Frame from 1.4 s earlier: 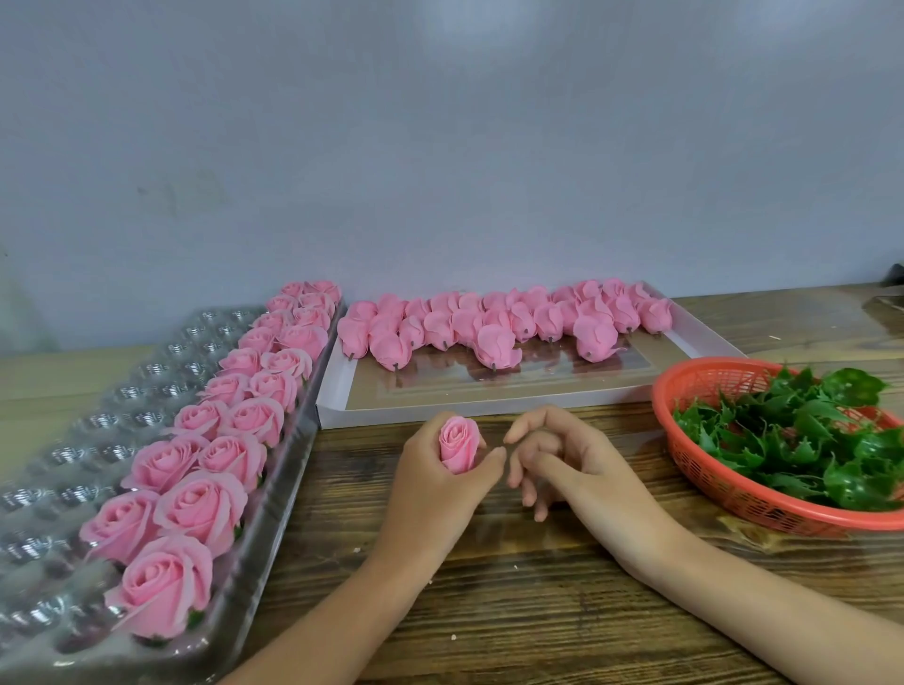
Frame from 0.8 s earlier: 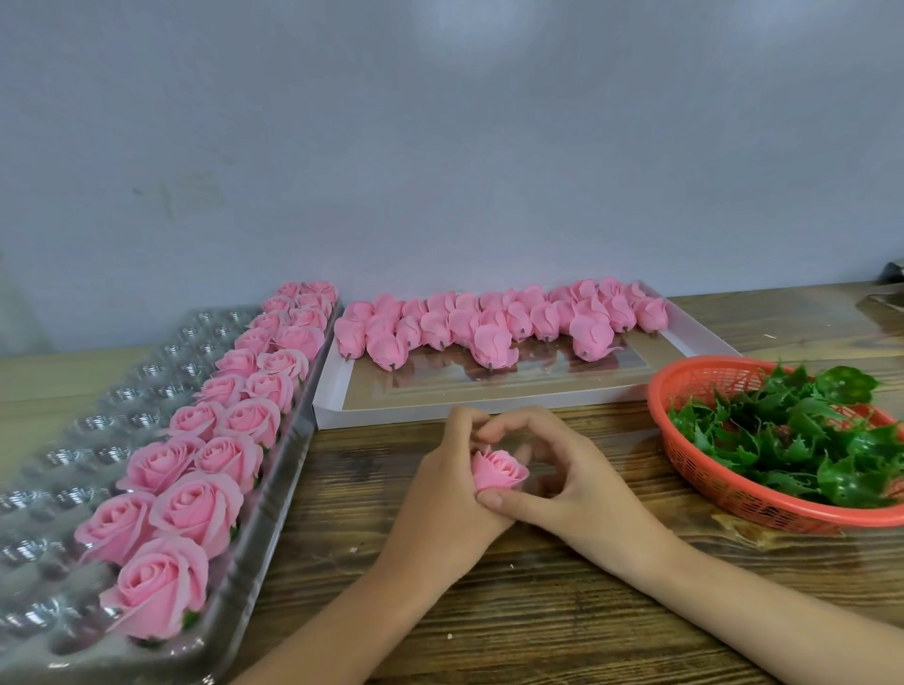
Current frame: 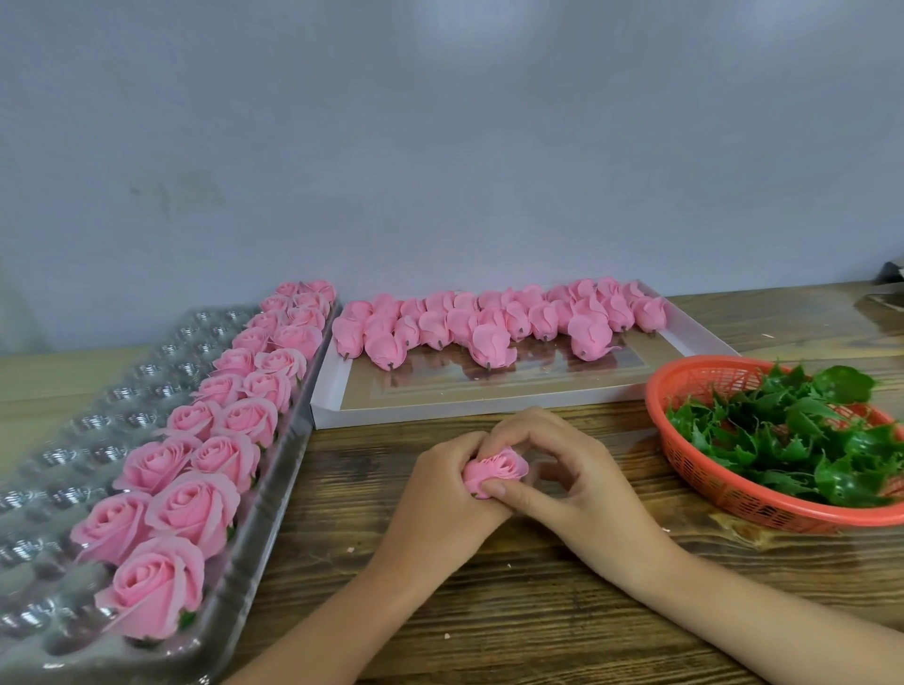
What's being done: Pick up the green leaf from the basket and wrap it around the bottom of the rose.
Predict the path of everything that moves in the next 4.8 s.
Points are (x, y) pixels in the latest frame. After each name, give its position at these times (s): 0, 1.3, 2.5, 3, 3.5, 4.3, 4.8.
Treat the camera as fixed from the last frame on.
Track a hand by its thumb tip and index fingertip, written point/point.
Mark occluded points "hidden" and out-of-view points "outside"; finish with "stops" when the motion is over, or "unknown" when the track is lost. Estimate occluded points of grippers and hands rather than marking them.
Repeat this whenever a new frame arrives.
left hand: (540, 482)/(531, 469) (530, 470)/(520, 494) (533, 481)/(538, 513) (542, 486)/(537, 502) (472, 499)/(479, 491) (538, 486)/(529, 502) (515, 481)/(519, 507)
right hand: (479, 482)/(480, 462) (494, 456)/(477, 459) (467, 499)/(465, 480) (468, 495)/(467, 481) (481, 481)/(471, 457) (476, 473)/(476, 479) (483, 487)/(486, 480)

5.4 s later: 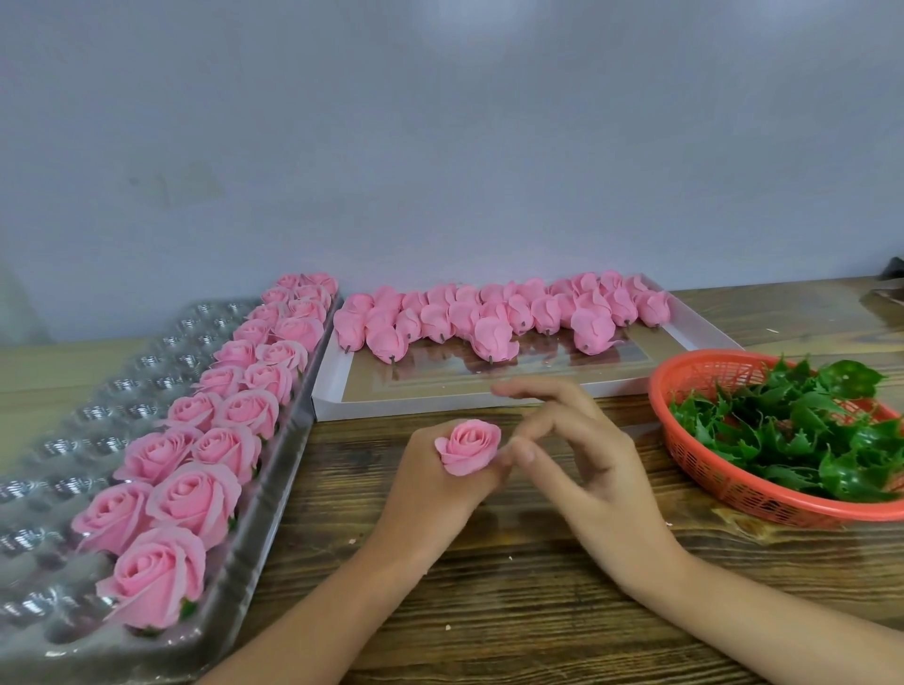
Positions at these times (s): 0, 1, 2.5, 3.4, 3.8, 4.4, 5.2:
pink artificial rose: (469, 448) (488, 465) (490, 463) (505, 479) (504, 478) (481, 468) (504, 498)
left hand: (526, 444)/(514, 467) (527, 470)/(526, 483) (523, 469)/(518, 493) (536, 488)/(530, 500) (547, 489)/(568, 487) (524, 485)/(482, 441) (557, 508)/(555, 480)
right hand: (510, 436)/(497, 459) (499, 442)/(510, 477) (491, 454)/(472, 460) (481, 467)/(473, 458) (471, 480)/(466, 457) (496, 450)/(474, 434) (497, 462)/(500, 471)

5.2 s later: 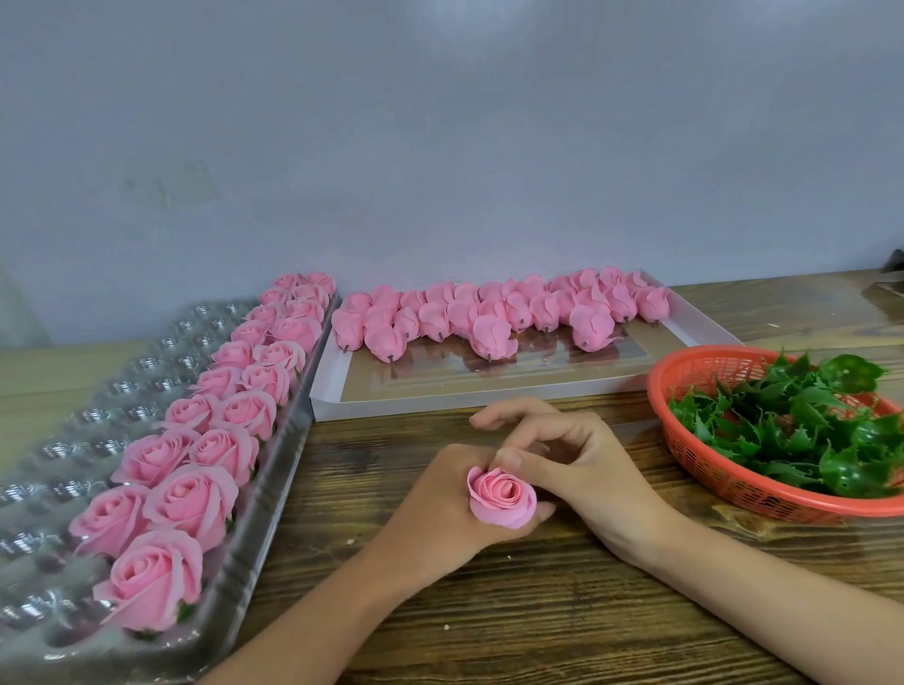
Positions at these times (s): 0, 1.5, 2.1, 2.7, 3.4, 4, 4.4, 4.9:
pink artificial rose: (501, 497) (503, 479) (485, 463) (450, 438) (499, 485) (502, 483) (478, 463) (492, 479)
left hand: (554, 507)/(553, 479) (518, 476)/(508, 496) (509, 467)/(514, 485) (506, 443)/(506, 453) (547, 503)/(542, 500) (545, 494)/(543, 497) (536, 487)/(545, 470) (552, 497)/(546, 490)
right hand: (493, 461)/(496, 471) (475, 474)/(487, 464) (474, 460)/(461, 443) (489, 482)/(446, 455) (478, 469)/(468, 472) (466, 499)/(462, 479) (462, 495)/(442, 437) (501, 433)/(508, 454)

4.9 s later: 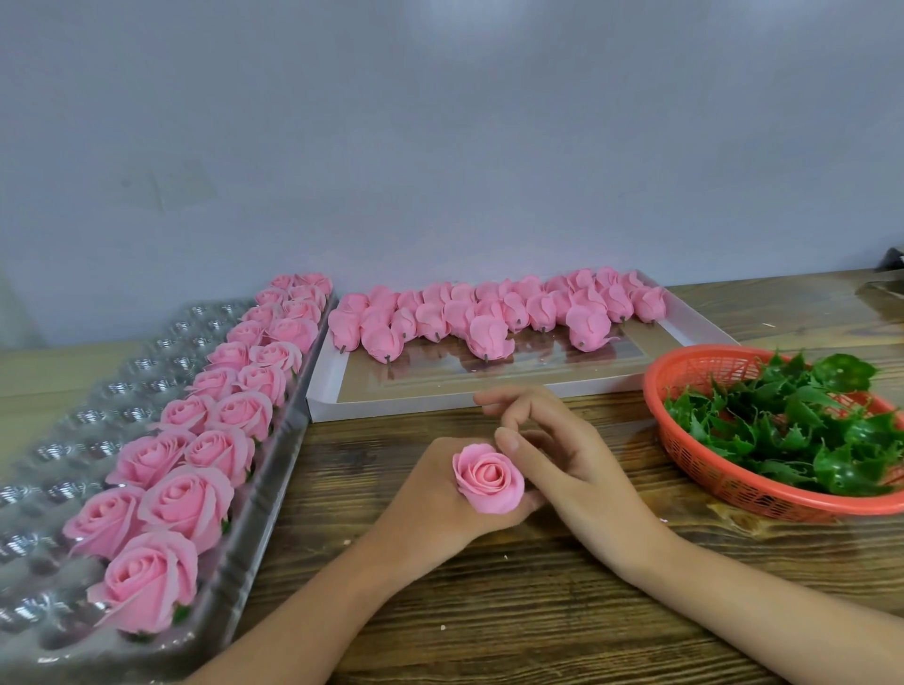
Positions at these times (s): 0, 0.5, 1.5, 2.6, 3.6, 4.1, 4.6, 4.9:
pink artificial rose: (489, 479) (487, 483) (498, 492) (482, 468) (499, 484) (492, 479) (474, 465) (475, 466)
left hand: (549, 497)/(542, 490) (544, 502)/(540, 499) (544, 519)/(532, 516) (498, 467)/(501, 495) (534, 487)/(543, 512) (527, 485)/(523, 493) (514, 491)/(474, 434) (508, 486)/(473, 436)
right hand: (497, 433)/(504, 454) (489, 442)/(498, 471) (501, 457)/(484, 461) (467, 482)/(458, 476) (465, 478)/(461, 469) (459, 477)/(455, 464) (492, 448)/(501, 447) (496, 432)/(504, 474)

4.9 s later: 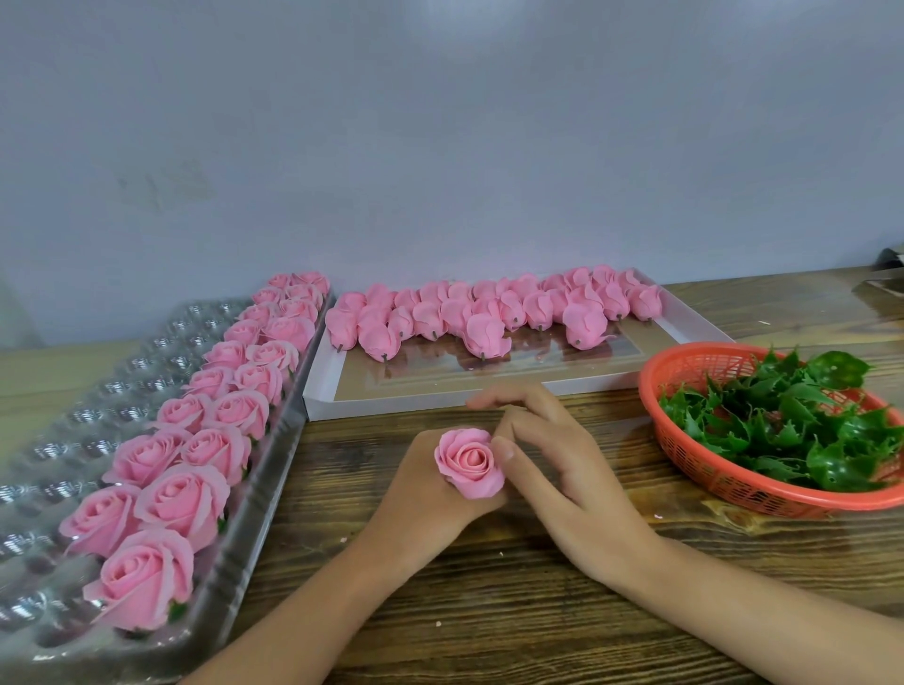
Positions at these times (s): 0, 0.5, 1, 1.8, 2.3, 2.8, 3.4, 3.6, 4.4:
pink artificial rose: (470, 463) (476, 465) (488, 478) (486, 472) (479, 470) (472, 462) (480, 472) (481, 472) (487, 468)
left hand: (504, 484)/(469, 434) (517, 490)/(505, 475) (515, 483)/(513, 492) (508, 492)/(509, 456) unknown
right hand: (491, 429)/(499, 471) (501, 427)/(491, 419) (452, 493)/(453, 473) (451, 496)/(439, 471) (464, 467)/(440, 447) (472, 441)/(442, 400) (490, 427)/(444, 416) (489, 427)/(453, 411) (468, 472)/(479, 466)

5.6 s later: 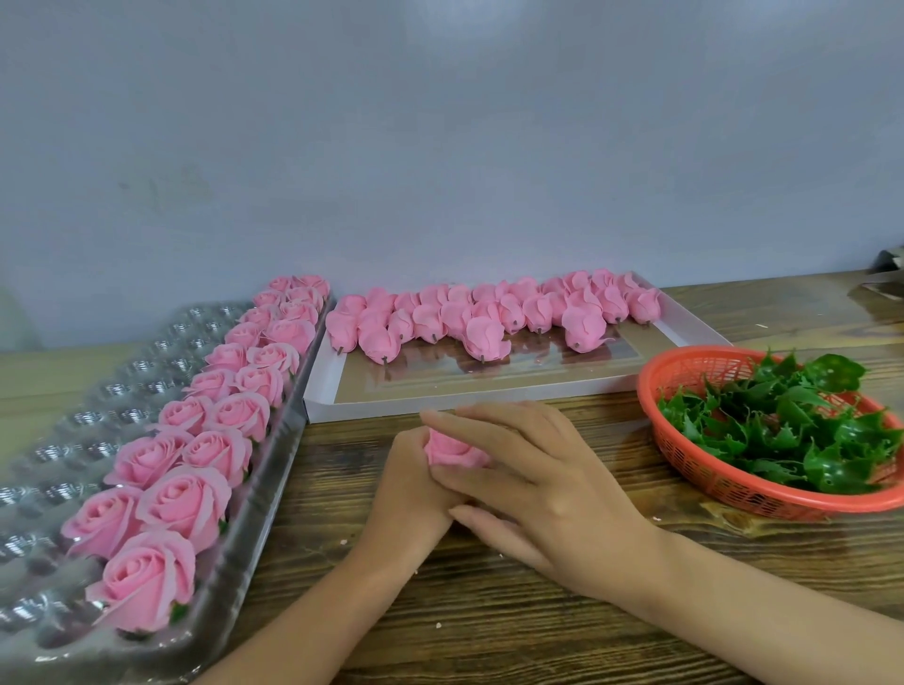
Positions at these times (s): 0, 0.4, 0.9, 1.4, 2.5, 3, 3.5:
pink artificial rose: (456, 448) (484, 468) (492, 478) (494, 478) (502, 492) (497, 480) (479, 471)
left hand: (486, 451)/(488, 472) (518, 476)/(517, 499) (527, 482)/(520, 505) (531, 499)/(526, 505) (550, 510)/(568, 492) unknown
right hand: (454, 486)/(440, 464) (467, 463)/(451, 456) (464, 475)/(475, 458) (471, 486)/(457, 473) (466, 471)/(484, 491) (453, 490)/(442, 437) (463, 464)/(452, 448)

